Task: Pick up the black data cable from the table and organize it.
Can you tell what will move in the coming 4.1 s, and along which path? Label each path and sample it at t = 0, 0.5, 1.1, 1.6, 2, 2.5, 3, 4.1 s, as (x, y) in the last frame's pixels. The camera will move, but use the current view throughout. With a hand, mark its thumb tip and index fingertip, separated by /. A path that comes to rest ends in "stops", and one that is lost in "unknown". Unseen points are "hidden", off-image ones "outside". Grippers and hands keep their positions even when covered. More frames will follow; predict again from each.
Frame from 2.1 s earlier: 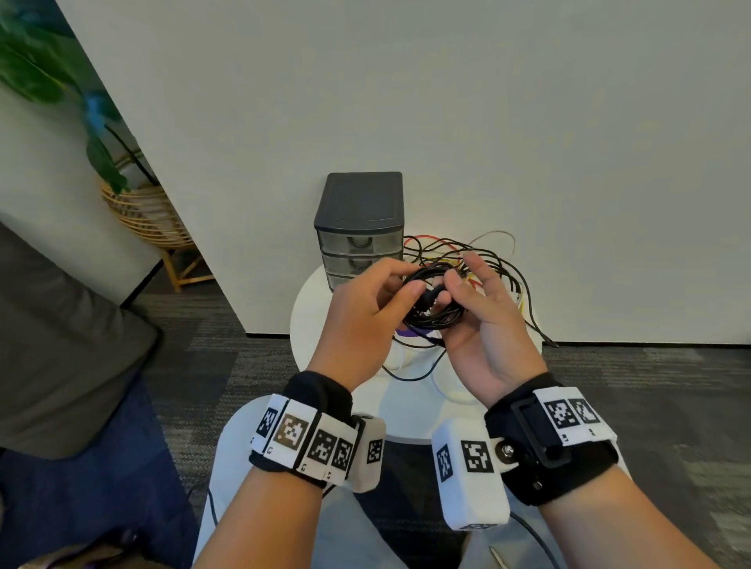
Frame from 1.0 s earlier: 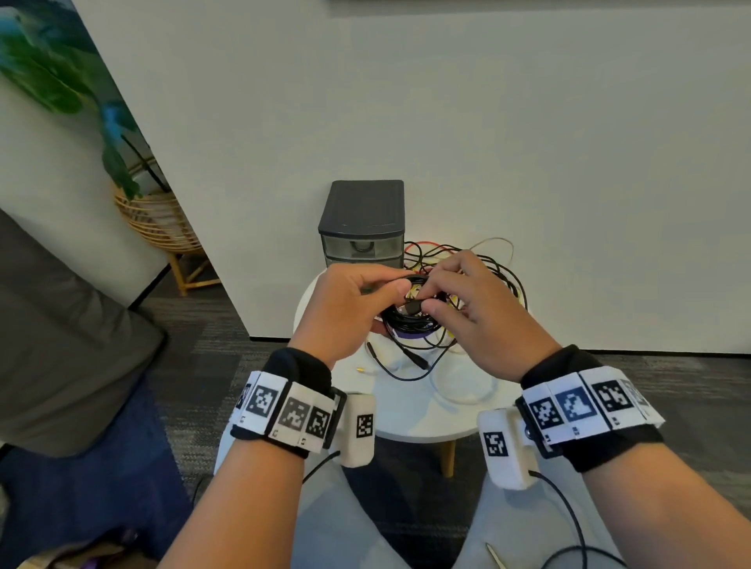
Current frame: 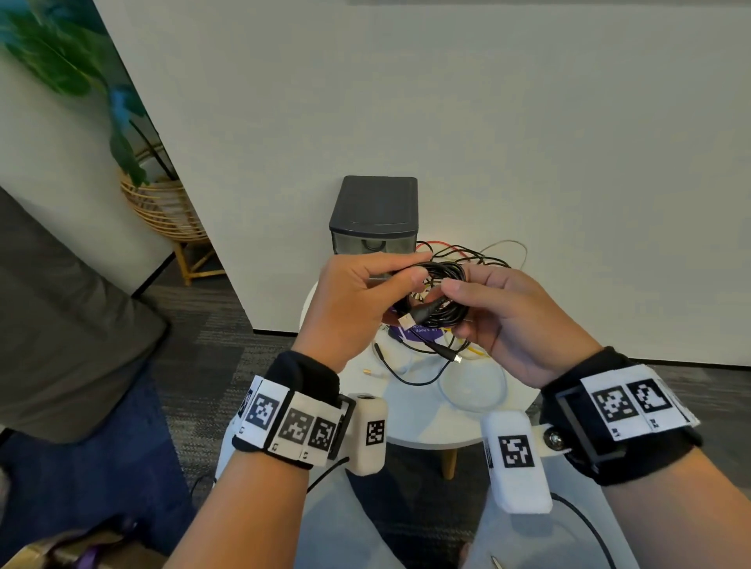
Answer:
black data cable: (435, 296) (426, 308) (434, 306) (439, 281) (445, 268) (458, 270) (454, 275) (439, 269)
left hand: (412, 273)/(421, 254) (416, 277)/(430, 281) (414, 262)/(430, 289) (408, 280)/(434, 262) (458, 315)/(451, 254) (429, 271)/(450, 267) (422, 267)/(444, 271) (406, 253)/(426, 241)
right hand: (446, 287)/(431, 290) (438, 305)/(426, 299) (439, 303)/(433, 302) (462, 273)/(451, 265) (463, 264)/(455, 257) (465, 282)/(458, 275) (442, 321)/(444, 281) (459, 305)/(430, 275)

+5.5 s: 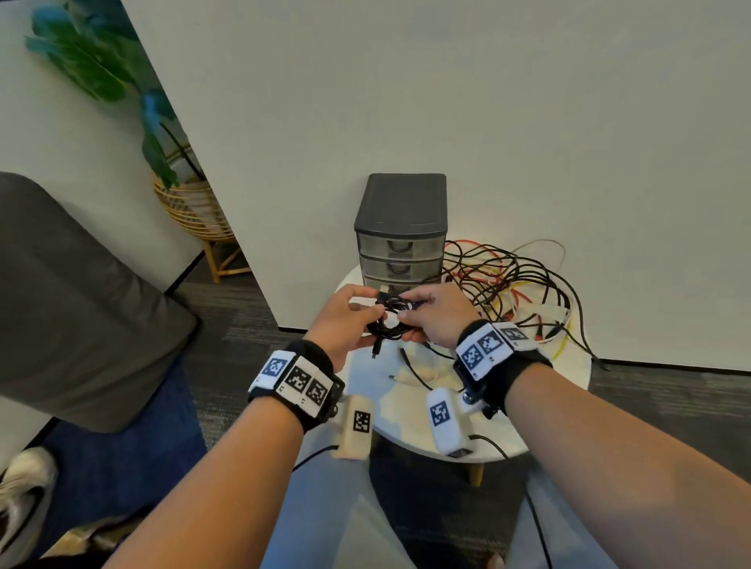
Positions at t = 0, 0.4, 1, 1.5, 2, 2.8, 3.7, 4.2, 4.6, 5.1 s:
black data cable: (390, 319) (365, 326) (370, 322) (369, 331) stops
black data cable: (522, 279) (522, 279) (522, 279) (522, 279) (544, 203) (656, 7) (460, 187) (452, 163) (426, 184) (422, 127)
left hand: (380, 306)/(379, 296) (361, 321)/(365, 319) (366, 317)/(369, 315) (392, 280)/(397, 279) (480, 241)/(486, 212) (423, 162)/(439, 190) (412, 192)/(403, 160) (433, 160)/(482, 169) (417, 190)/(441, 164) (407, 93)/(450, 89)
right hand: (400, 315)/(397, 302) (388, 331)/(382, 335) (391, 326)/(383, 324) (520, 245)/(520, 239) (544, 205)/(536, 225) (708, 8)/(670, 34) (488, 171)/(482, 200) (486, 157)/(483, 184) (448, 242)/(459, 269) (450, 201)/(459, 240)

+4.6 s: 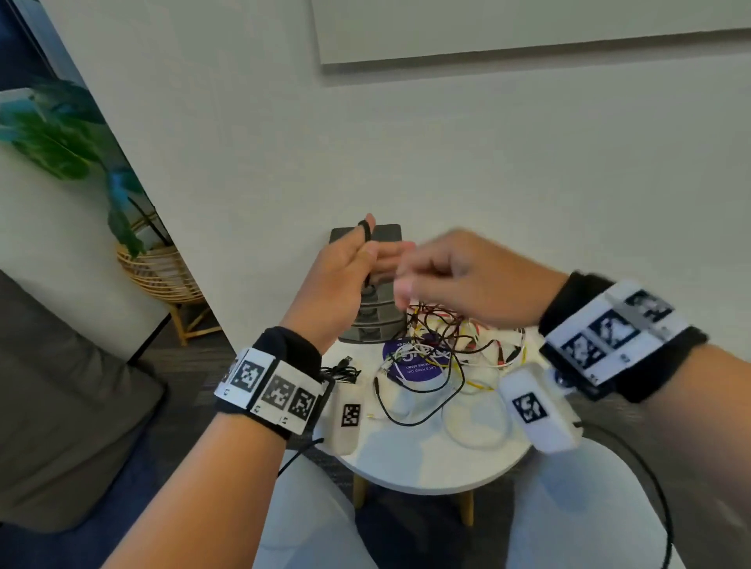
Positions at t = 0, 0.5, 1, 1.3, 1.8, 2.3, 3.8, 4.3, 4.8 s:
black data cable: (368, 246) (357, 212) (436, 239) (408, 243) (425, 282) (418, 300) (434, 346) (429, 348) (426, 334)
left hand: (370, 244)/(388, 222) (351, 176)/(384, 169) (408, 238)/(409, 288) (406, 231)/(437, 245) (411, 269)/(420, 302) (385, 264)/(395, 304) (413, 317)/(414, 318) (410, 319)/(408, 321) (402, 316)/(423, 298)
right hand: (399, 286)/(410, 308) (397, 252)/(409, 284) (440, 222)/(452, 244) (436, 265)/(446, 296) (424, 273)/(429, 286) (418, 267)/(393, 253) (449, 320)/(447, 313) (444, 332)/(426, 324) (440, 321)/(429, 316)

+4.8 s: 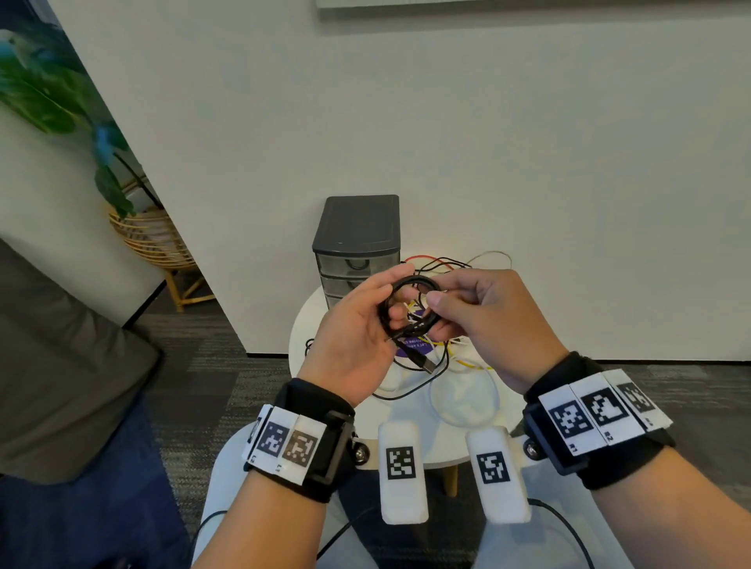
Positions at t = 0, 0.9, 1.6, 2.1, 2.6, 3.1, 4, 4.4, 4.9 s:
black data cable: (410, 309) (413, 291) (412, 314) (412, 310) (428, 298) (438, 297) (458, 325) (422, 318) (399, 317)
left hand: (390, 290)/(414, 272) (390, 286)/(397, 265) (385, 300)/(413, 303) (381, 300)/(408, 298) (399, 294)/(427, 295) (421, 279)/(448, 267) (446, 311)/(451, 282) (413, 300)/(432, 287) (386, 281)/(404, 289)
right hand: (431, 296)/(419, 291) (429, 285)/(426, 293) (428, 317)/(419, 307) (409, 336)/(408, 305) (425, 312)/(430, 298) (446, 289)/(467, 271) (455, 326)/(453, 313) (450, 319)/(424, 316) (427, 336)/(413, 323)

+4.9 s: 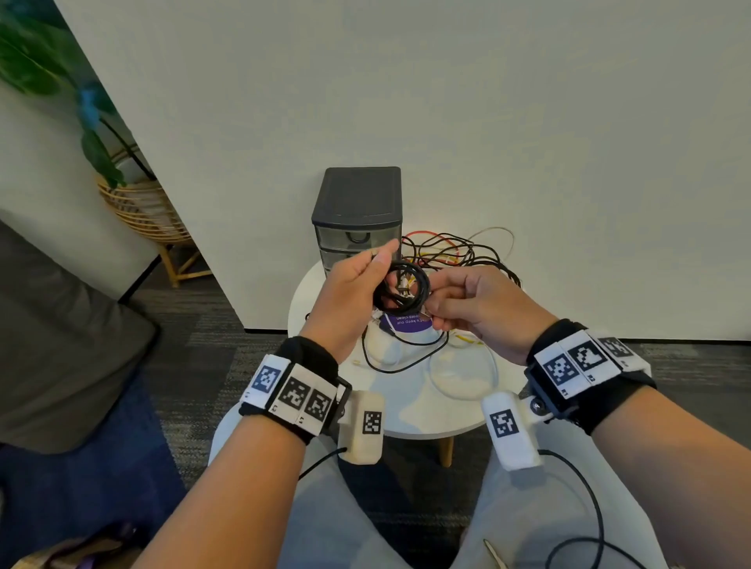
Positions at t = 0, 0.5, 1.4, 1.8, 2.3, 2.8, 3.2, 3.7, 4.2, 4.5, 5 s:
black data cable: (402, 289) (389, 312) (337, 370) stops
thin black data cable: hidden hidden (417, 309) (417, 309) (417, 309) (438, 293) (452, 258) (511, 105) (494, 60) outside outside
left hand: (389, 252)/(408, 261) (388, 275)/(395, 272) (326, 358)/(327, 349) (335, 345)/(320, 343) (387, 300)/(377, 306) (419, 278)/(419, 277) (436, 235)/(434, 224) (453, 158)/(463, 187) (419, 74)/(441, 106) (417, 5)/(443, 54) (456, 50)/(451, 81)
right hand: (430, 309)/(415, 296) (399, 296)/(395, 297) (349, 357)/(347, 348) (408, 332)/(407, 335) (438, 300)/(446, 304) (473, 284)/(459, 268) (457, 214)/(458, 223) (563, 14)/(552, 31) (571, 39)/(563, 62) (555, 39)/(564, 63) (555, 37)/(549, 57)

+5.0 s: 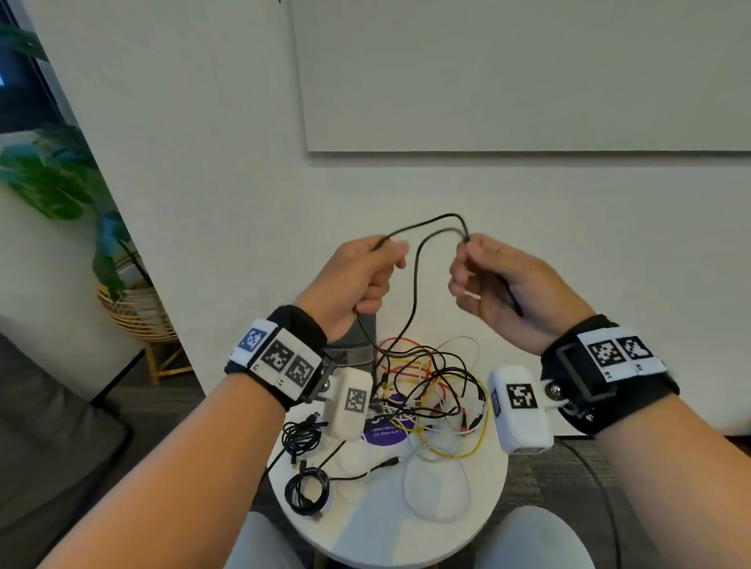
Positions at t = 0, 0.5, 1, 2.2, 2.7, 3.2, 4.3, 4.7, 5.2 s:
thin black data cable: (428, 235) (427, 209) (433, 230) (406, 269) (395, 293) (323, 359) (358, 356) (345, 352) (354, 335)
left hand: (401, 244)/(399, 264) (360, 233)/(383, 252) (417, 227)/(436, 243) (392, 242)/(405, 272) (336, 283)/(368, 286) (303, 291)/(312, 289) (364, 320)/(402, 336) (345, 293)/(360, 285) (352, 290)/(389, 296)
right hand: (465, 246)/(463, 259) (473, 259)/(468, 276) (440, 219)/(428, 199) (422, 250)/(407, 256) (459, 307)/(454, 315) (390, 444)/(398, 454) (389, 309)/(404, 330) (371, 389)/(391, 416) (385, 335)/(396, 364)

